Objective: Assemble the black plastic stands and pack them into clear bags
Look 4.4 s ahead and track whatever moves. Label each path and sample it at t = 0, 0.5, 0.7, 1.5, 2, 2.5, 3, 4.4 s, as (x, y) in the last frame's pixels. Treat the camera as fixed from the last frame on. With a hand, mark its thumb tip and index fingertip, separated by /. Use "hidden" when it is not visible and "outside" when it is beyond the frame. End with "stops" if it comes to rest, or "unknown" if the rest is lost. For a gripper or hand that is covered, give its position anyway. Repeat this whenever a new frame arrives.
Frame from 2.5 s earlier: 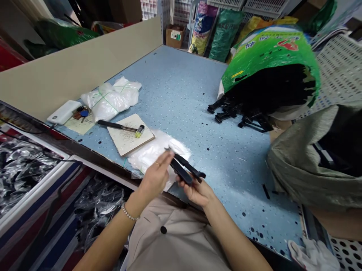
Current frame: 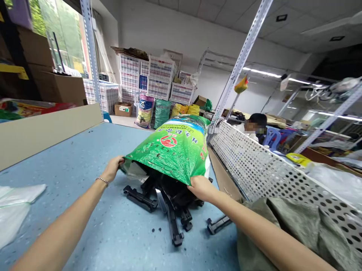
green printed woven sack: (173, 147) (178, 171) (181, 171) (187, 191) stops
left hand: (126, 159)/(123, 164) (122, 225)/(112, 239) (121, 245)/(119, 228) unknown
right hand: (190, 188)/(192, 190) (208, 208)/(209, 208) (201, 214)/(200, 207) outside outside outside outside outside

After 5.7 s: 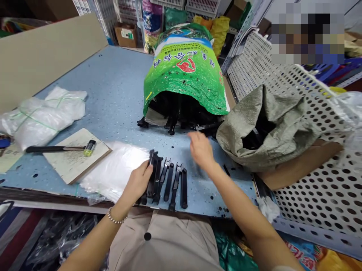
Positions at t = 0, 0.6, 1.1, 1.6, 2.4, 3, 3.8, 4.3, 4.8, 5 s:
black plastic stand: (153, 177) (170, 182) stops
black plastic stand: hidden (170, 163) (159, 170) (163, 180) (167, 163) stops
black plastic stand: hidden hidden hidden (196, 123) (178, 168) (177, 172) (159, 171) (167, 172) (140, 164) (141, 159)
clear plastic bag: hidden hidden hidden hidden hidden hidden hidden (135, 166) (127, 181) (126, 181)
left hand: (155, 166)/(157, 161) (180, 162)/(172, 145) (163, 155)/(164, 153) (160, 172)/(155, 170) (182, 160)/(183, 160) (183, 176)/(174, 152) (155, 162)/(160, 163) (146, 173)/(144, 171) (133, 172)/(130, 174) (120, 174)/(119, 176)
right hand: (190, 145)/(186, 145) (188, 157)/(184, 150) (169, 176)/(175, 178) (191, 129)/(193, 123) (191, 166)/(187, 166) (186, 162)/(188, 163) (200, 173)/(199, 164) (165, 188)/(164, 186) (144, 175)/(140, 174) (142, 168)/(142, 170)

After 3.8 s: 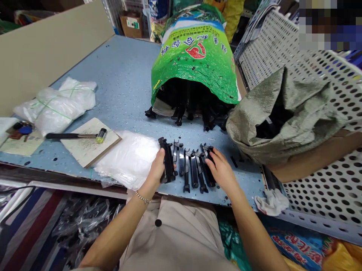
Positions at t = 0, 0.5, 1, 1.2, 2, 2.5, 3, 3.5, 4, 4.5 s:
black plastic stand: (175, 152) (175, 152) (175, 152) (175, 152) (175, 152) (175, 151) (164, 150) (142, 148) (132, 155) (142, 167)
black plastic stand: (167, 160) (175, 161) (149, 151) (150, 147) (123, 169) hidden hidden hidden hidden hidden
clear plastic bag: hidden (144, 154) (136, 168) (136, 167) (123, 164) hidden hidden hidden hidden hidden
clear plastic bag: hidden hidden hidden hidden hidden hidden (140, 158) (129, 161) (141, 157) (141, 157)
left hand: (164, 151)/(168, 153) (154, 161)/(152, 159) (142, 159)/(139, 161) (130, 160)/(129, 162) (131, 198)/(137, 177) (111, 200)/(115, 199) (141, 158)/(136, 162) (127, 158)/(124, 163) (134, 162)/(124, 159) (122, 163)/(126, 148)
right hand: (207, 163)/(207, 155) (173, 175)/(171, 174) (153, 161)/(149, 161) (151, 156)/(151, 157) (131, 189)/(129, 182) (176, 160)/(181, 149) (169, 160)/(167, 157) (146, 157)/(146, 157) (141, 166)/(141, 164) (152, 175)/(147, 176)

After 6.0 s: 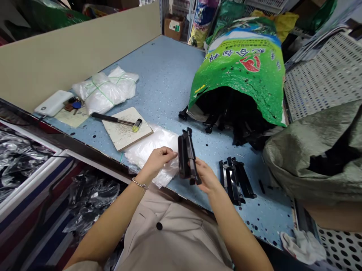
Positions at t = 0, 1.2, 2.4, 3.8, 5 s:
black plastic stand: (232, 182) (232, 182) (220, 182) (173, 160) (162, 171)
black plastic stand: (187, 156) (207, 182) hidden hidden hidden
clear plastic bag: (170, 157) (199, 152) hidden hidden hidden
clear plastic bag: hidden hidden (167, 153) (165, 150) (161, 160)
left hand: (176, 155)/(171, 157) (179, 168)/(192, 153) (166, 154)/(165, 156) (144, 151)/(150, 139) (163, 199)/(176, 182)
right hand: (192, 165)/(188, 163) (205, 188)/(193, 187) (223, 188)/(222, 181) (173, 168)/(164, 169) (168, 183)/(166, 175)

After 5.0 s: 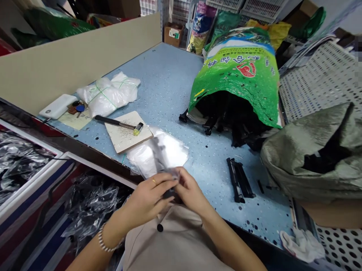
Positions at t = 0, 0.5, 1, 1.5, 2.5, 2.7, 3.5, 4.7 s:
black plastic stand: (240, 180) (237, 179) (191, 165) (179, 158) hidden hidden hidden hidden
black plastic stand: hidden hidden hidden hidden hidden (210, 129) (195, 171) (215, 188)
left hand: (165, 198)/(178, 181) (142, 178)/(141, 176) (159, 156)/(156, 159) (146, 157)/(155, 153) (122, 194)/(124, 188) (160, 185)/(163, 181) (200, 155)/(196, 155) (213, 149)/(208, 145)
right hand: (170, 182)/(168, 175) (242, 186)/(243, 181) (188, 176)/(183, 170) (180, 170)/(179, 170) unknown

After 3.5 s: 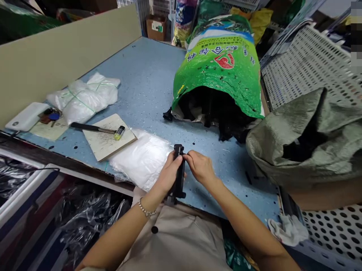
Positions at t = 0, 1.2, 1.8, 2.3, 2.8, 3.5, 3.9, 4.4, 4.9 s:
black plastic stand: (179, 173) (201, 188) stops
black plastic stand: hidden (192, 147) (188, 161) (197, 183) stops
black plastic stand: hidden hidden (200, 134) (196, 145) (187, 163) (178, 176) (181, 181) (182, 177) (176, 160)
left hand: (182, 157)/(181, 156) (195, 149)/(192, 144) (185, 160)/(181, 150) (194, 147)/(185, 135) (195, 165)/(185, 142) (189, 167)/(196, 167) (191, 175)/(187, 154) (190, 171)/(182, 148) (179, 158)/(177, 146)
right hand: (185, 160)/(188, 167) (200, 152)/(197, 146) (192, 148)/(192, 152) (203, 138)/(206, 127) (198, 149)/(196, 154) (201, 166)/(204, 166) (199, 162)/(201, 169) (196, 156)/(199, 163) (188, 174)/(190, 183)

